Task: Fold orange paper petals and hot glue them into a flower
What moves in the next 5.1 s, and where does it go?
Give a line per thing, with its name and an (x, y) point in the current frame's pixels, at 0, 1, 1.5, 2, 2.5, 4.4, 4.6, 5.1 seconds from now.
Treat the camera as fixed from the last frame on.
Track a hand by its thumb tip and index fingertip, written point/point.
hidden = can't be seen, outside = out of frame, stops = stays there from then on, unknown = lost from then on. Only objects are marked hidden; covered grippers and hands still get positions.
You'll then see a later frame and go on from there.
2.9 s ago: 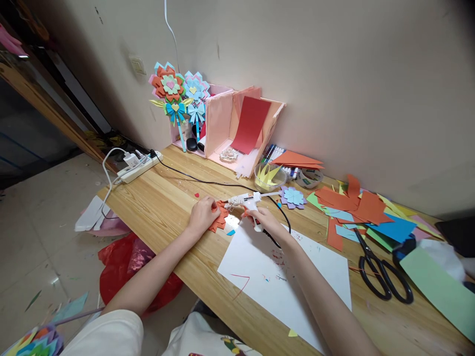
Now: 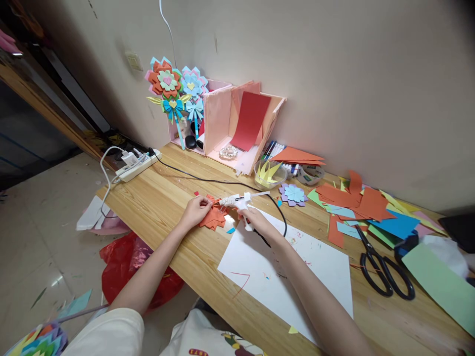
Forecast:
orange paper flower: (212, 214) (213, 215) (212, 214) (214, 214) (213, 213) (283, 227) (316, 239) (360, 240)
white hot glue gun: (240, 204) (239, 200) (240, 200) (247, 199) (255, 197) (241, 178) stops
left hand: (213, 203)/(211, 205) (214, 204)/(212, 206) (214, 204)/(214, 206) (216, 206)/(214, 206) (216, 204)/(214, 205) (274, 232)/(274, 238) (305, 241)/(310, 248) (329, 218)/(327, 227)

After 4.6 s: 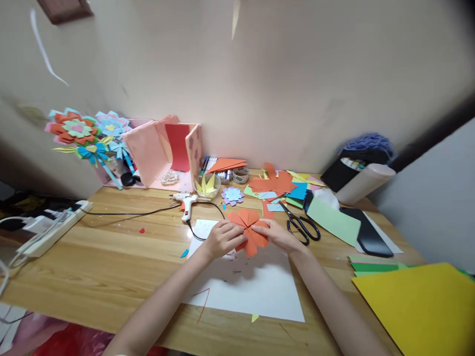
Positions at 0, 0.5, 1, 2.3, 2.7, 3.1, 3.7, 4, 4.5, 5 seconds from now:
orange paper flower: (246, 229) (276, 216) (272, 227) (270, 224) (269, 225) (271, 224) (267, 219) (266, 219) (271, 216) (269, 215)
left hand: (240, 236)/(245, 239) (252, 209)/(257, 216) (274, 222)/(270, 225) (274, 219)/(269, 221) (272, 221)/(267, 222) (275, 223)/(269, 223) (269, 220)/(263, 219) (268, 219)/(262, 218) (272, 226)/(262, 229) (273, 223)/(268, 224)
right hand: (255, 224)/(251, 229) (289, 218)/(280, 219) (280, 224)/(276, 222) (277, 232)/(274, 228) (274, 230)/(275, 230) (277, 228)/(274, 228) (274, 232)/(277, 233) (272, 232)/(274, 232) (277, 229)/(281, 230) (273, 230)/(273, 228)

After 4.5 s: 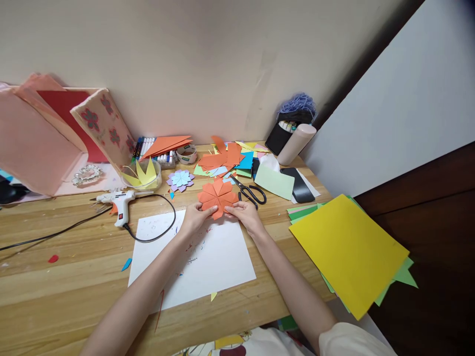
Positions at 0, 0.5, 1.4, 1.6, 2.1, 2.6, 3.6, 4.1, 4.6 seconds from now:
orange paper flower: (218, 197) (217, 197) (80, 267) (81, 272) (104, 264) (93, 275) stops
white hot glue gun: (120, 202) (120, 202) (108, 210) (110, 209) (98, 216) (110, 215) (149, 209) stops
translucent glue stick: hidden hidden hidden hidden hidden (93, 228) (104, 202) (105, 205) (109, 200)
left hand: (220, 207)/(212, 212) (220, 205)/(218, 205) (83, 276)/(87, 269) (82, 275)/(83, 271) (100, 267)/(85, 252) (75, 269)/(69, 261) (107, 188)/(107, 198) (113, 213)/(105, 208) (120, 207)/(107, 195)
right hand: (225, 209)/(230, 208) (221, 211)/(223, 208) (120, 217)/(128, 216) (111, 215)/(126, 209) (104, 223)/(117, 217) (123, 223)/(128, 227) (152, 219)/(158, 228) stops

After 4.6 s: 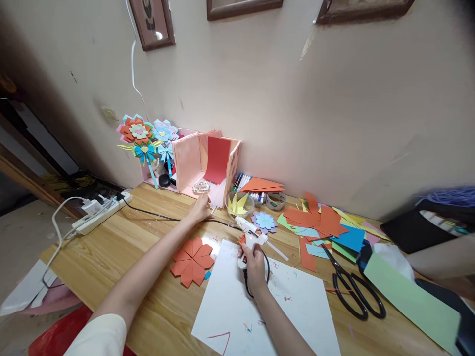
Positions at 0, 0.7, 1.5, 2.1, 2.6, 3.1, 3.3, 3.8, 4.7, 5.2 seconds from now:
orange paper flower: (192, 260) (192, 260) (199, 255) (198, 256) (197, 257) (198, 256) (199, 255) (198, 255) (198, 255) (201, 253)
white hot glue gun: (251, 235) (248, 235) (229, 232) (217, 245) (212, 241) (217, 242) (219, 243) (232, 247) (240, 243) (231, 246)
left hand: (214, 217)/(210, 203) (207, 209)/(206, 211) (195, 253)/(195, 254) (192, 248)/(194, 251) (192, 248)/(195, 251) (193, 248)/(195, 250) (196, 249)/(193, 251) (195, 243)/(193, 235) (184, 260)/(182, 261) (196, 252)/(194, 260)
right hand: (244, 243)/(243, 254) (242, 243)/(242, 254) (225, 243)/(228, 251) (216, 254)/(223, 264) (210, 251)/(219, 259) (215, 252)/(221, 261) (218, 252)/(221, 262) (230, 254)/(230, 265) (239, 249)/(239, 262) (229, 255)/(232, 271)

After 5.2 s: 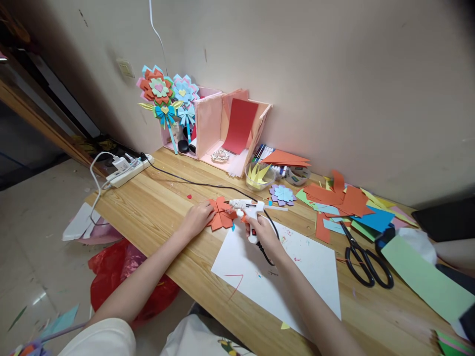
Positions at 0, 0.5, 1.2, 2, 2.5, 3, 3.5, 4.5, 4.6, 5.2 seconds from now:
white hot glue gun: (250, 209) (235, 209) (238, 210) (254, 209) (254, 204) (247, 207) (247, 207) (238, 198) stops
left hand: (214, 212)/(212, 218) (213, 209)/(212, 213) (214, 209)/(212, 213) (211, 204)/(208, 204) (212, 206)/(208, 202) (216, 207)/(213, 208) (214, 203)/(212, 208) (213, 200)/(214, 202) stops
right hand: (248, 216)/(249, 230) (232, 217)/(236, 225) (235, 219)/(240, 226) (252, 214)/(252, 227) (252, 210)/(251, 222) (244, 213)/(243, 220) (243, 214)/(240, 218) (234, 205)/(237, 214) (233, 204)/(236, 213) (234, 203)/(233, 210)

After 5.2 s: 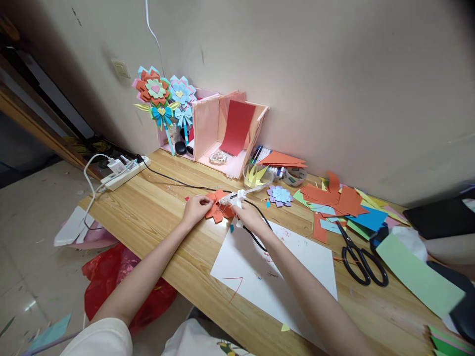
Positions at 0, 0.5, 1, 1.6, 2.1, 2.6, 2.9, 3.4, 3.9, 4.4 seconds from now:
white hot glue gun: (236, 200) (240, 202) (262, 206) (255, 208) (247, 207) (239, 201) (237, 200) (240, 203) (244, 206) (256, 206)
left hand: (213, 203)/(213, 204) (216, 204)/(211, 207) (211, 200)/(208, 196) (214, 207)/(213, 211) (215, 206)/(214, 210) (213, 204)/(214, 206) (214, 205)/(214, 206) (215, 204)/(216, 206) (216, 206)/(220, 203) (216, 205)/(218, 204)
right hand: (233, 205)/(232, 212) (237, 208)/(236, 216) (258, 211)/(255, 220) (252, 215)/(252, 225) (244, 214)/(242, 220) (235, 208)/(238, 216) (233, 207)/(236, 215) (237, 209)/(240, 219) (240, 212)/(240, 217) (252, 210)/(252, 222)

